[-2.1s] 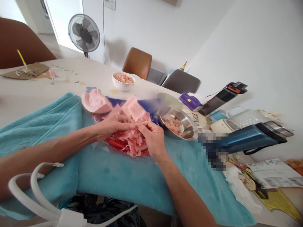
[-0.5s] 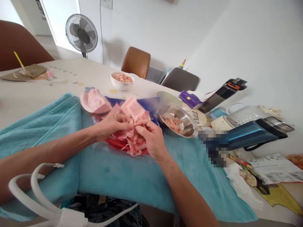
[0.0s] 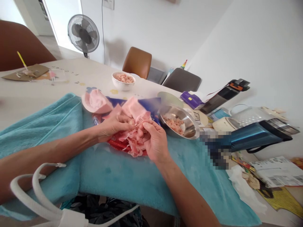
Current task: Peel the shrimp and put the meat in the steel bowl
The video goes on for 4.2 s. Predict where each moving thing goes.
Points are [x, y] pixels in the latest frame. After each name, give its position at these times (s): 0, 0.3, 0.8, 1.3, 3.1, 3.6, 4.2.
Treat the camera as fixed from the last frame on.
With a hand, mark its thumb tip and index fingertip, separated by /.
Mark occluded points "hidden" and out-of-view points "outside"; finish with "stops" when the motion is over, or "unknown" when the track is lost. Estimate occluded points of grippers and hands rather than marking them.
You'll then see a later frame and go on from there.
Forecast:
left hand: [137, 127]/[131, 129] [133, 123]/[129, 124] [137, 127]/[133, 128] [137, 127]/[133, 129] [133, 124]/[133, 125] [135, 121]/[137, 123] [136, 121]/[135, 128]
right hand: [142, 124]/[143, 125] [150, 122]/[149, 126] [142, 124]/[141, 125] [139, 124]/[138, 127] [187, 109]/[186, 111] [140, 124]/[138, 119] [137, 123]/[136, 128]

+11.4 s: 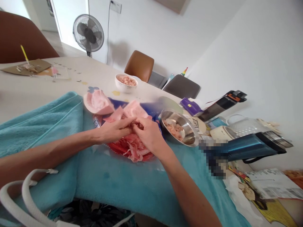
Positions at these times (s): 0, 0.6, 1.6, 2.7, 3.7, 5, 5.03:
left hand: [135, 129]/[141, 123] [133, 124]/[138, 113] [135, 126]/[140, 115] [137, 128]/[146, 118] [135, 129]/[143, 123] [132, 128]/[141, 116] [132, 128]/[141, 116]
right hand: [135, 124]/[134, 131] [139, 120]/[140, 123] [173, 118]/[171, 123] [136, 129]/[126, 121] [136, 128]/[137, 129] [191, 117]/[193, 120] [190, 118]/[191, 122]

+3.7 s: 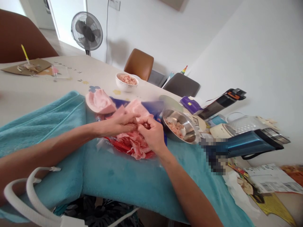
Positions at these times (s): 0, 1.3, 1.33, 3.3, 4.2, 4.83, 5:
left hand: [138, 127]/[145, 122] [135, 126]/[143, 114] [136, 126]/[144, 115] [142, 123]/[139, 125] [139, 122]/[141, 122] [140, 124]/[141, 124] [140, 125]/[141, 125]
right hand: [139, 127]/[139, 127] [193, 115]/[194, 118] [191, 116]/[192, 120] unknown

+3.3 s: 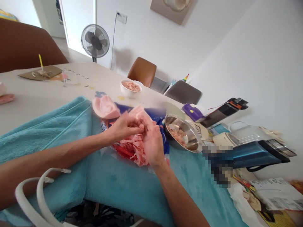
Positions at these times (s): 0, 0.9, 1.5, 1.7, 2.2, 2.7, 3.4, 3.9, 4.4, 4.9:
small pink shrimp: [143, 127] [142, 127] [143, 129] [144, 130] [145, 130] [145, 129] [145, 131] [144, 130] [145, 132] [148, 132]

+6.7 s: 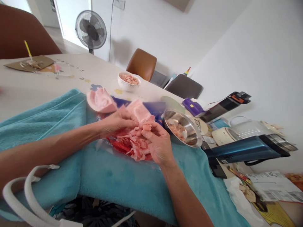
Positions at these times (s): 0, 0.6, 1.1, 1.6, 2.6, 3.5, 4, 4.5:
small pink shrimp: [143, 127] [141, 127] [142, 126] [137, 122] [138, 126] [138, 125] hidden hidden
left hand: [140, 125]/[137, 127] [142, 126]/[137, 131] [141, 126]/[135, 130] [141, 125]/[129, 127] [141, 126]/[134, 130] [137, 124]/[132, 127] [136, 117]/[134, 119] [135, 110]/[135, 116]
right hand: [142, 130]/[144, 126] [138, 130]/[141, 125] [143, 127]/[143, 125] [186, 120]/[186, 114] [138, 131]/[136, 127] [138, 130]/[140, 133] unknown

